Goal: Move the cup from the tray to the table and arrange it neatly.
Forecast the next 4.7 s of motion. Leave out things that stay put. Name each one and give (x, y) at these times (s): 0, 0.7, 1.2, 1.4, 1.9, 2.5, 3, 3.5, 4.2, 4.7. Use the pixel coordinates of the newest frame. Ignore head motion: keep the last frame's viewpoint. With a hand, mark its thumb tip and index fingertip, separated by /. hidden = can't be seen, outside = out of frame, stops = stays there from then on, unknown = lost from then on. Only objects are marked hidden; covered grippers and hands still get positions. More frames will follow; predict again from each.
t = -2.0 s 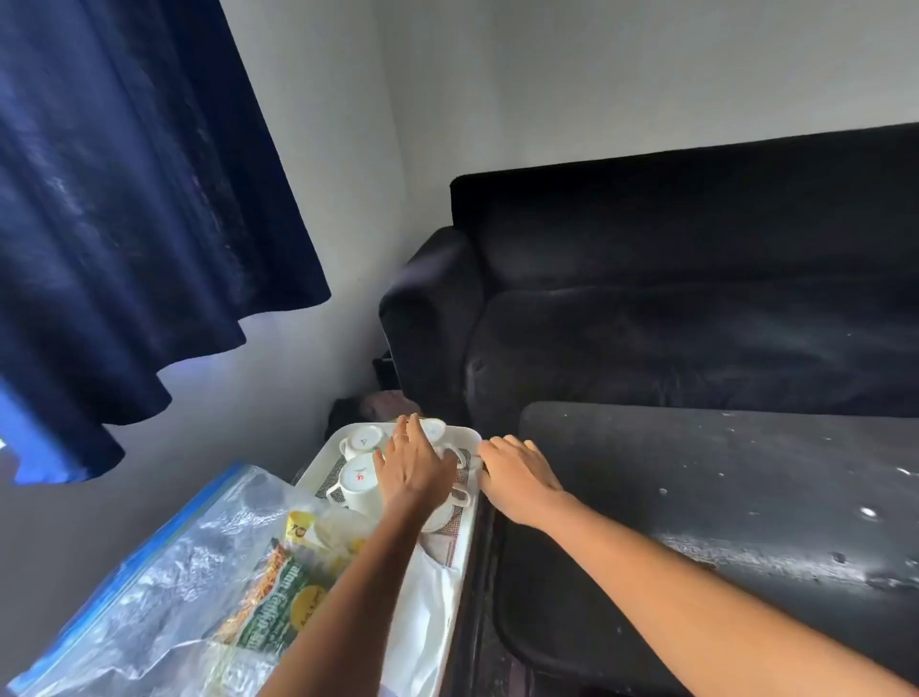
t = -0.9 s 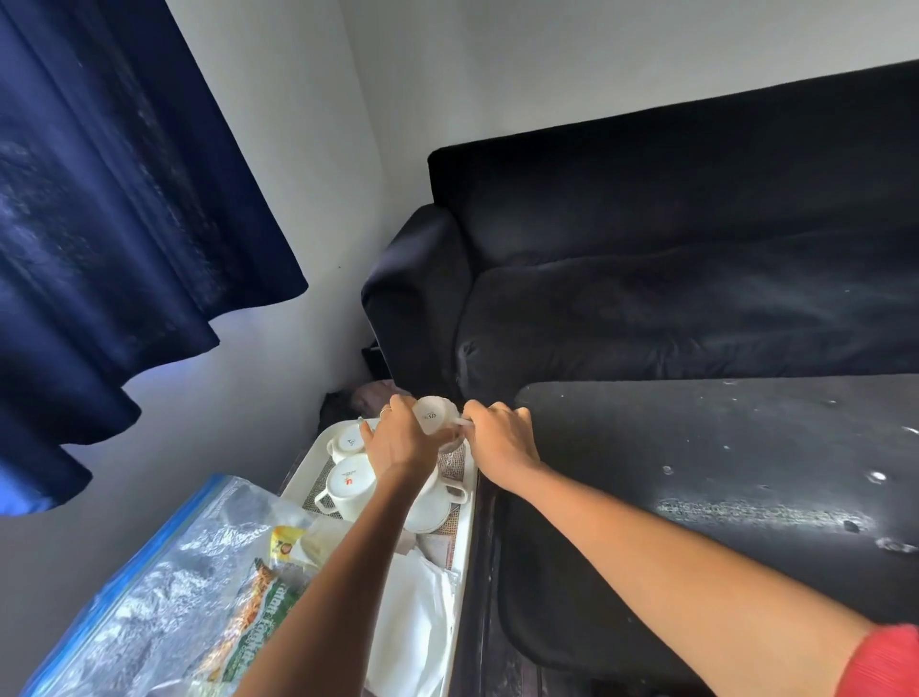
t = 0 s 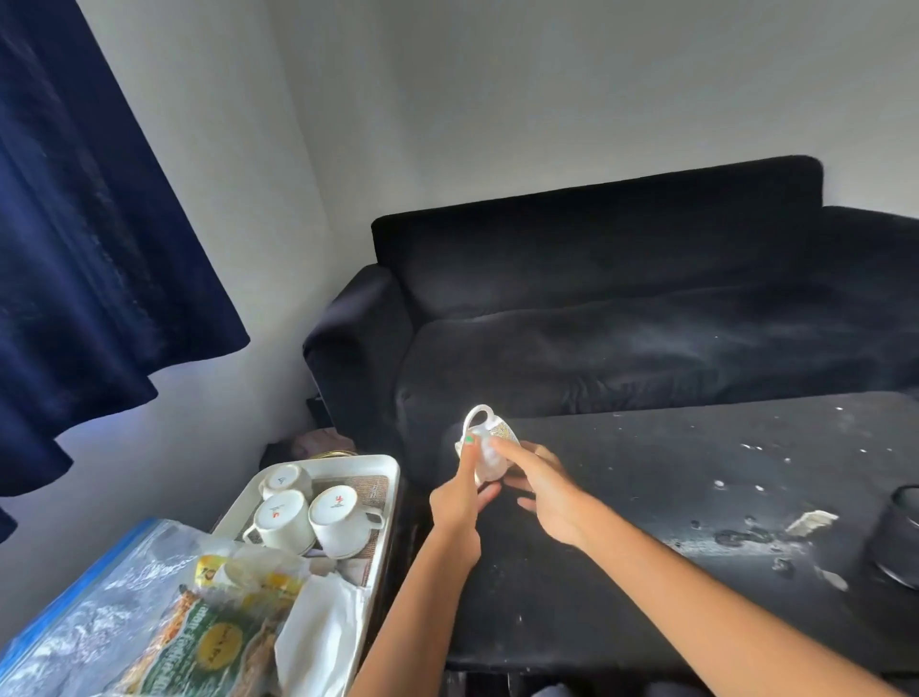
small patterned white teacup: (488, 448) (542, 499) (572, 535) (570, 535) (566, 526) (552, 526) (565, 527) stops
small patterned white teacup: (286, 481) (286, 481) (286, 481) (286, 481) (286, 481) (286, 481) (286, 481) (295, 474) (298, 465) (303, 421)
left hand: (479, 438)/(493, 462) (512, 499)/(524, 520) (559, 570)/(567, 545) (573, 582)/(562, 541) (571, 584)/(550, 532) (497, 553)/(500, 522) (335, 496)/(336, 478) (302, 476)/(275, 454) (311, 471)/(279, 461) (310, 414)/(275, 419)
right hand: (488, 440)/(503, 445) (526, 501)/(543, 481) (557, 554)/(579, 515) (559, 549)/(578, 514) (555, 541)/(575, 506) (551, 499)/(550, 485) (395, 486)/(387, 480) (308, 488)/(309, 473) (304, 495)/(313, 477) (323, 481)/(337, 455)

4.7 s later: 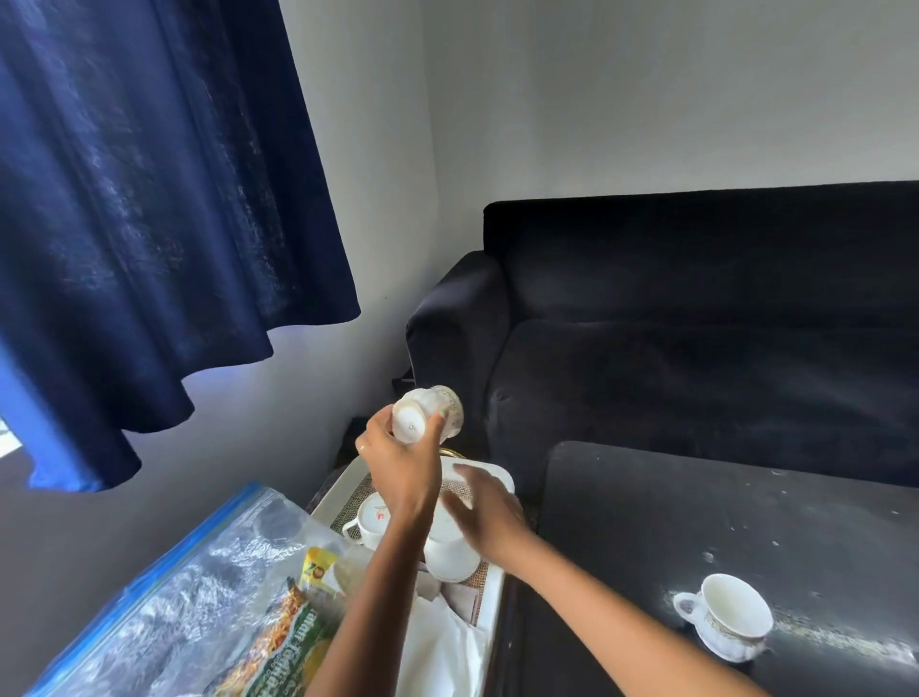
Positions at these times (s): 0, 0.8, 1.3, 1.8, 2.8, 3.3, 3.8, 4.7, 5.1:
small patterned white teacup: (427, 415) (649, 532) (757, 560) (842, 653) (814, 638) (818, 645) stops
plain white mug: (449, 549) (449, 549) (449, 549) (449, 549) (449, 549) (449, 549) (449, 549) (452, 543) (468, 544)
left hand: (441, 412)/(400, 408) (627, 531)/(662, 538) (751, 627)/(730, 537) outside/(798, 625) outside/(784, 643) outside (660, 696)/(644, 629) (502, 632)/(453, 567) (507, 636)/(456, 565)
right hand: (441, 488)/(453, 460) (665, 542)/(637, 504) (722, 597)/(755, 523) (809, 678)/(831, 619) (790, 667)/(825, 603) outside (657, 683)/(640, 652) (480, 545)/(488, 546) (495, 539)/(499, 556)

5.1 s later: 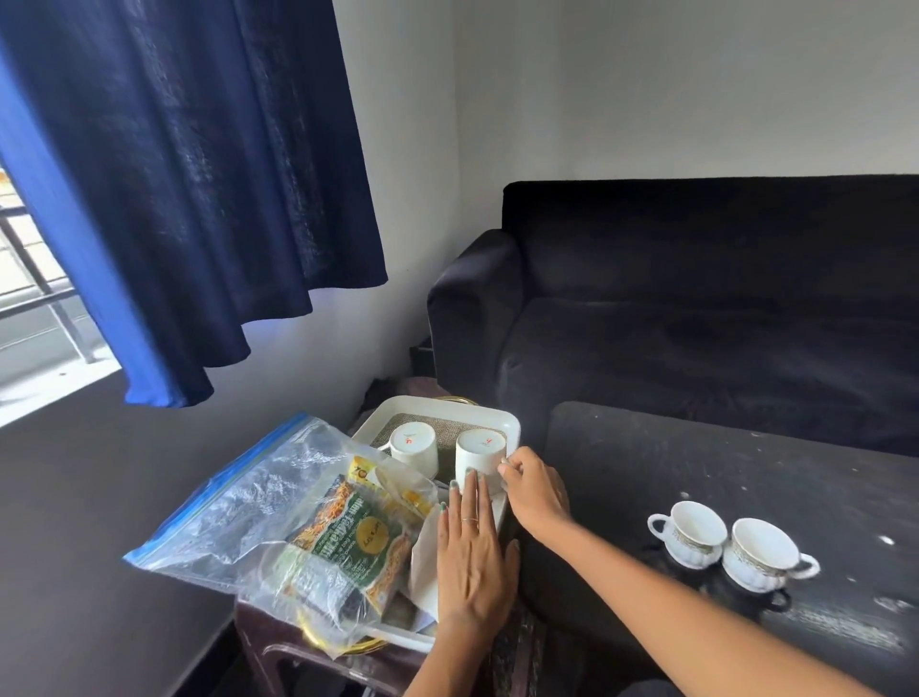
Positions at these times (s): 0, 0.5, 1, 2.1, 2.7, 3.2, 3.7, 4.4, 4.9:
plain white mug: (481, 460) (514, 472) (521, 457) (682, 548) (723, 591) (720, 580) stops
left hand: (509, 527)/(471, 470) (529, 525)/(509, 462) (552, 461)/(496, 445) (664, 556)/(678, 543) (726, 618)/(691, 575) (712, 616)/(664, 570) (710, 633)/(667, 586) (545, 529)/(532, 492) (511, 538)/(473, 491)
right hand: (503, 458)/(505, 472) (535, 460)/(543, 481) (565, 456)/(573, 432) (639, 570)/(676, 528) (680, 613)/(713, 567) (687, 615)/(713, 558) (703, 637)/(724, 583) (633, 542)/(613, 524) (456, 465)/(445, 444)

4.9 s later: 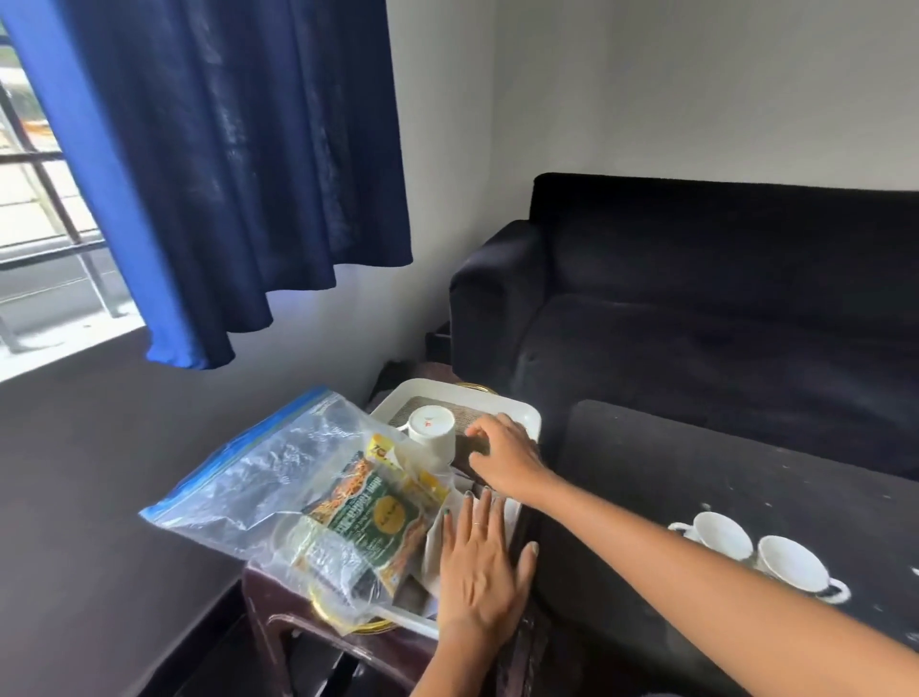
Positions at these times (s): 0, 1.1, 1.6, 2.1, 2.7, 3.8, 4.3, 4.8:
plain white mug: (431, 434) (471, 451) (530, 453) (554, 484) (612, 530) (818, 660) (798, 640) (798, 645)
left hand: (529, 532)/(492, 482) (537, 538)/(486, 483) (536, 497)/(502, 472) (576, 470)/(552, 466) (660, 585)/(614, 494) outside/(844, 654) outside/(791, 620) (733, 664)/(732, 684)
right hand: (476, 453)/(466, 431) (452, 448)/(479, 417) (533, 434)/(547, 429) (576, 478)/(563, 465) (635, 593)/(614, 481) outside/(822, 612) (825, 691)/(815, 596) (835, 617)/(854, 582)

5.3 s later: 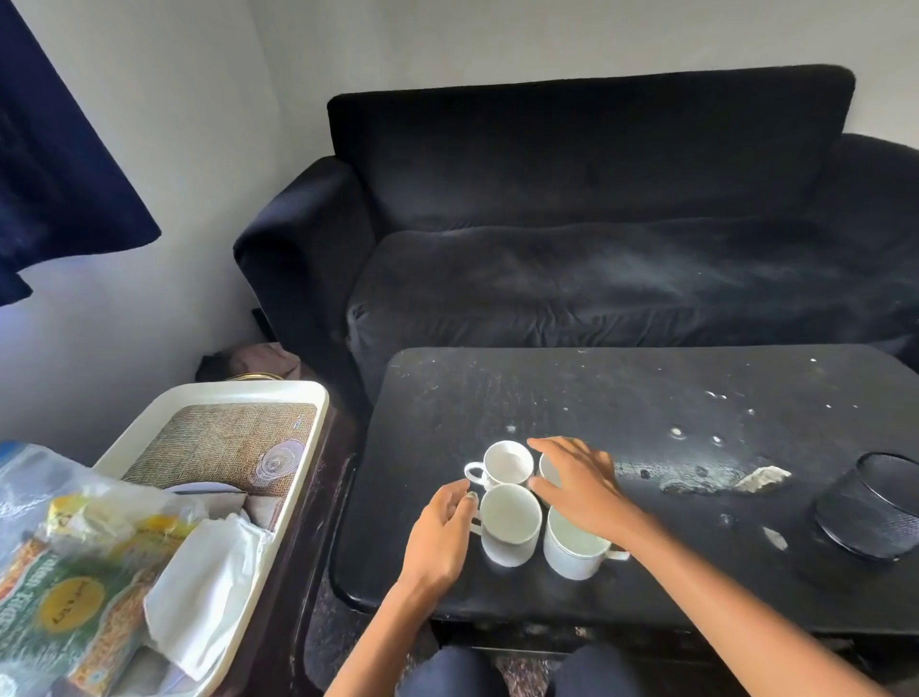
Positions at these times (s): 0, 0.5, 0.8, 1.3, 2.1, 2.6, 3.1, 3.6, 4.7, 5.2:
small patterned white teacup: (507, 464) (502, 458) (499, 435) (503, 389) (506, 368) stops
small patterned white teacup: (549, 469) (549, 469) (549, 469) (549, 469) (549, 469) (549, 469) (569, 472) (575, 439) (552, 372) (551, 371)
left hand: (469, 495)/(474, 479) (486, 472)/(508, 462) (485, 444)/(493, 429) (501, 416)/(488, 387) (502, 403)/(481, 377) (510, 442)/(516, 438) (557, 447)/(554, 463) (562, 436)/(573, 436) (526, 418)/(490, 386) (527, 416)/(492, 387)
right hand: (529, 467)/(527, 429) (516, 463)/(514, 426) (511, 438)/(507, 406) (514, 397)/(513, 382) (524, 381)/(532, 374) (604, 463)/(594, 455) (608, 507)/(601, 482) (572, 480)/(600, 449) (544, 388)/(582, 376) (542, 386)/(582, 374)

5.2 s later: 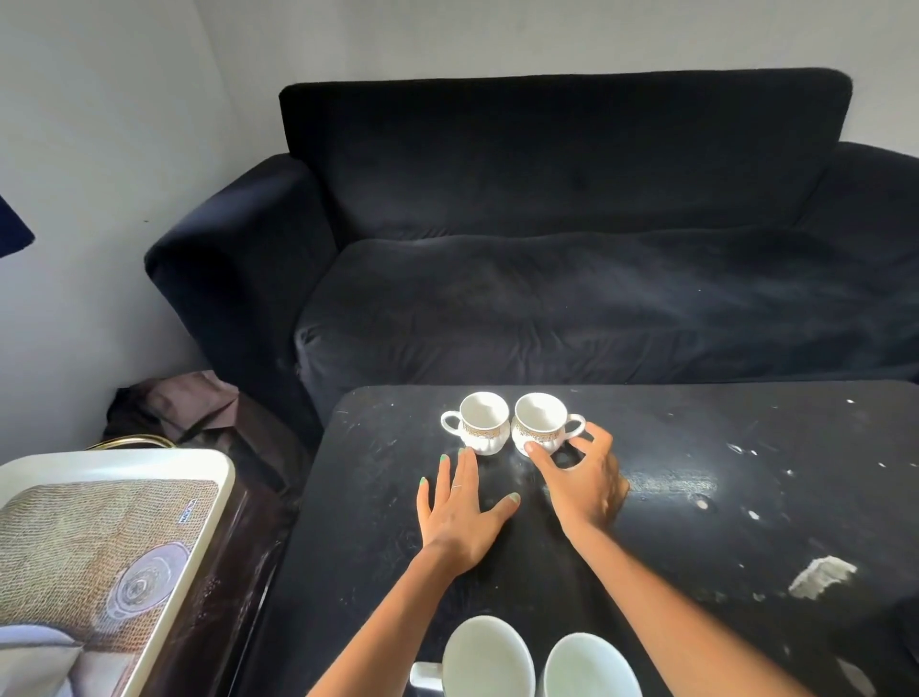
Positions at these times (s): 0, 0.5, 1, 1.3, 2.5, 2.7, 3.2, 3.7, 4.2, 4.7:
plain white mug: (485, 661) (485, 661) (485, 661) (485, 672) (484, 495) (483, 475) (481, 467) stops
plain white mug: (590, 668) (590, 668) (590, 668) (590, 668) (590, 668) (590, 668) (590, 668) (590, 668) outside (580, 673)
left hand: (510, 485)/(465, 443) (461, 506)/(439, 471) (401, 695)/(381, 633) outside/(422, 651) (515, 596)/(478, 557) (499, 559)/(452, 504) (497, 542)/(450, 484) (503, 650)/(457, 569) outside/(524, 670) outside/(513, 656)
right hand: (530, 444)/(580, 427) (572, 499)/(586, 488) (542, 606)/(545, 583) outside/(491, 633) (479, 529)/(497, 498) (489, 515)/(495, 479) (496, 518)/(499, 467) (646, 619)/(626, 587) outside outside/(626, 681)

